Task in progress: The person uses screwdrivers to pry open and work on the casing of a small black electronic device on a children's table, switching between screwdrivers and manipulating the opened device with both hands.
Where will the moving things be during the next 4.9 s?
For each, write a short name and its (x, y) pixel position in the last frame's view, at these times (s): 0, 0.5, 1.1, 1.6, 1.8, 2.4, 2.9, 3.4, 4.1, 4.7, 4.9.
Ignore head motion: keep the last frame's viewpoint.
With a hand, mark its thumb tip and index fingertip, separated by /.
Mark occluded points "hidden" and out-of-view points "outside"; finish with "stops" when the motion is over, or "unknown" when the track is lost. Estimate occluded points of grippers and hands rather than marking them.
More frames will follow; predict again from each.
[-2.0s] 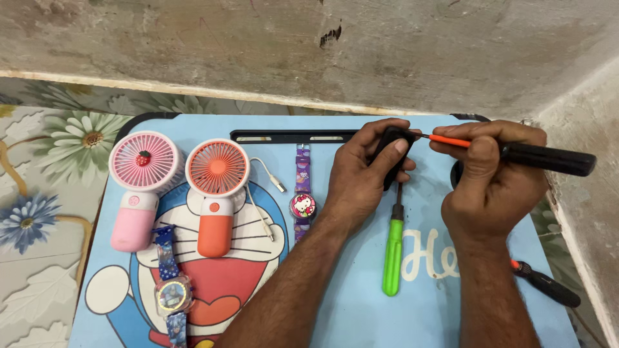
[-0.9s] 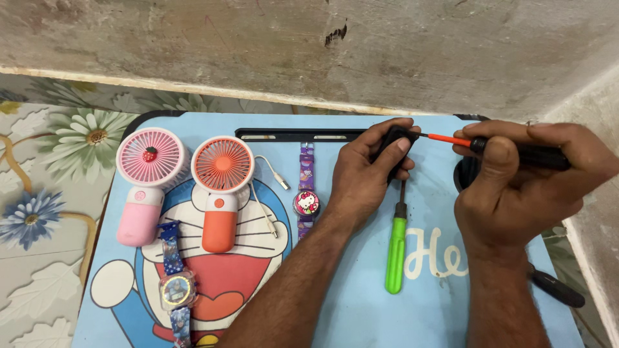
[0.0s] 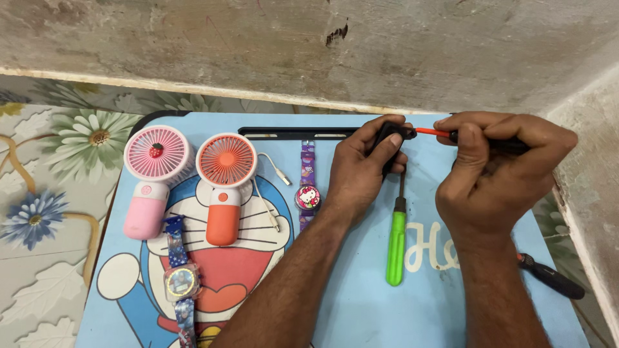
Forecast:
small black rectangular device: (392, 145) (391, 146) (392, 147) (393, 149) (392, 150) (393, 150) (394, 151) (396, 153) (405, 142) (398, 139) (398, 141)
black-handled screwdriver with orange shaft: (469, 138) (470, 139) (474, 136) (489, 134) (495, 135) (504, 138) (520, 130) (496, 131) (481, 133) (511, 141) (485, 136)
left hand: (397, 137)/(403, 119) (397, 137)/(404, 121) (398, 139)/(404, 122) (401, 137)/(406, 122) (400, 137)/(405, 122) (402, 137)/(407, 123) (405, 140)/(408, 127) (409, 142)/(412, 128) (417, 146)/(423, 134) (404, 133)/(413, 130) (399, 130)/(412, 131)
right hand: (466, 116)/(498, 134) (467, 116)/(497, 135) (470, 113)/(502, 132) (493, 112)/(526, 127) (501, 114)/(536, 129) (506, 119)/(541, 131) (532, 124)/(563, 124) (481, 114)/(506, 123) (458, 115)/(460, 119) (478, 133)/(491, 122) (455, 133)/(468, 128)

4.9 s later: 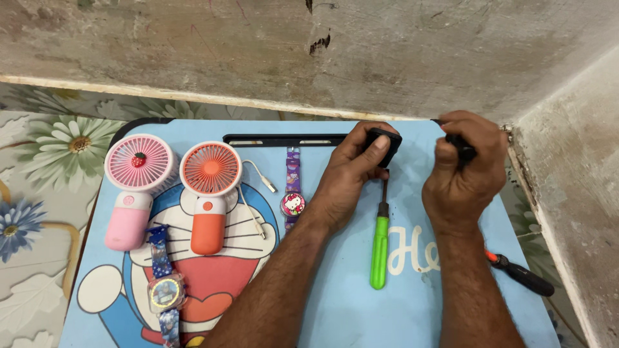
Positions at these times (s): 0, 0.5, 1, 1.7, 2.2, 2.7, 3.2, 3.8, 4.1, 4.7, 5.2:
black-handled screwdriver with orange shaft: (458, 144) (413, 162) (406, 172) (408, 177) (438, 144) stops
left hand: (383, 137)/(395, 138) (374, 138)/(388, 140) (371, 136)/(387, 135) (378, 140)/(387, 152) (396, 149)/(396, 136) (390, 154)/(398, 137) (389, 154)/(398, 135) (390, 149)/(391, 124) (385, 150)/(384, 120) (385, 143)/(381, 117) (385, 147)/(381, 127)
right hand: (434, 140)/(447, 135) (395, 163)/(401, 161) (391, 183)/(396, 173) (396, 195)/(394, 178) (419, 151)/(413, 136) (404, 153)/(408, 138) (397, 152)/(404, 140) (398, 150)/(406, 138) (396, 152)/(403, 142) (396, 148)/(405, 141) (394, 153)/(399, 145)

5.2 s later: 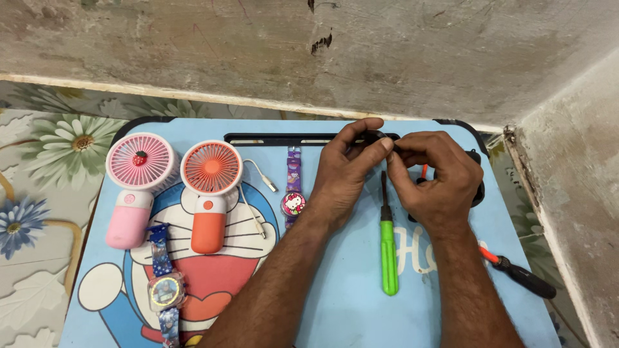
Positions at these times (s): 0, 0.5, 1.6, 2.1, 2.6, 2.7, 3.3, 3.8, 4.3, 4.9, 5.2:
small black rectangular device: (379, 138) (385, 134) (393, 136) (395, 141) (397, 143) (396, 143) (391, 141) (392, 146) (387, 138) stops
left hand: (386, 145)/(382, 125) (386, 137)/(390, 119) (384, 135)/(390, 119) (388, 136)/(394, 123) (390, 138)/(395, 127) (390, 138)/(395, 127) (396, 144)/(394, 127) (389, 137)/(395, 124) (381, 139)/(378, 114) (392, 145)/(393, 129) (390, 145)/(390, 126)
right hand: (394, 151)/(400, 143) (395, 144)/(406, 139) (382, 152)/(396, 120) (380, 153)/(390, 122) (378, 154)/(391, 125) (376, 154)/(390, 125) (376, 157)/(389, 126) (375, 158)/(389, 125) (373, 164)/(394, 121) (400, 138)/(410, 130) (398, 141)/(408, 130)

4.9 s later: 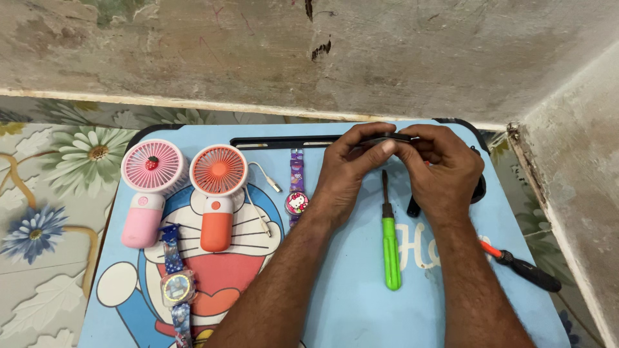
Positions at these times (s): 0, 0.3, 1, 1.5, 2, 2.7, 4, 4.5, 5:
left hand: (389, 146)/(390, 131) (387, 146)/(388, 128) (384, 143)/(386, 129) (384, 141)/(388, 129) (382, 140)/(389, 129) (380, 141)/(389, 129) (382, 144)/(388, 131) (374, 137)/(386, 125) (372, 136)/(386, 119)

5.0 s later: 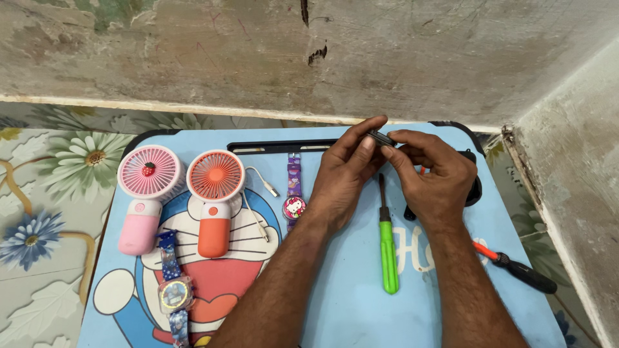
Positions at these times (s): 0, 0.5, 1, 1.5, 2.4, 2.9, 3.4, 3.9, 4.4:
small black rectangular device: (381, 139) (384, 140) (384, 143) (383, 142) (374, 146) (374, 145) (385, 134) (362, 123) (367, 134)
left hand: (369, 139)/(382, 123) (380, 144)/(386, 123) (385, 147)/(390, 126) (376, 145)/(387, 120) (363, 154)/(386, 121) (365, 157)/(382, 116) (376, 151)/(369, 121) (364, 146)/(349, 123) (375, 151)/(362, 130)
right hand: (389, 146)/(396, 134) (388, 149)/(398, 134) (390, 146)/(399, 133) (389, 151)/(398, 132) (381, 158)/(386, 139) (383, 156)/(389, 140) (392, 158)/(397, 133) (385, 159)/(396, 128) (401, 147)/(402, 133)

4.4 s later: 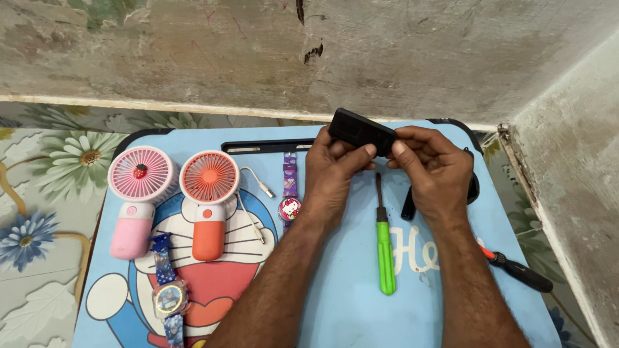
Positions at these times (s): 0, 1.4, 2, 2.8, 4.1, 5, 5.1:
small black rectangular device: (363, 132) (368, 143) (367, 151) (362, 158) (361, 162) (369, 158) (367, 157)
left hand: (371, 149)/(358, 128) (372, 149)/(342, 118) (369, 156)/(348, 126) (359, 165)/(351, 135) (366, 173)/(354, 152) (360, 171)/(350, 145) (358, 168)/(347, 144)
right hand: (397, 145)/(398, 132) (386, 153)/(395, 124) (386, 143)/(384, 133) (355, 126)/(359, 135) (355, 139)/(353, 137) (391, 120)/(382, 121) (392, 125)/(387, 123)

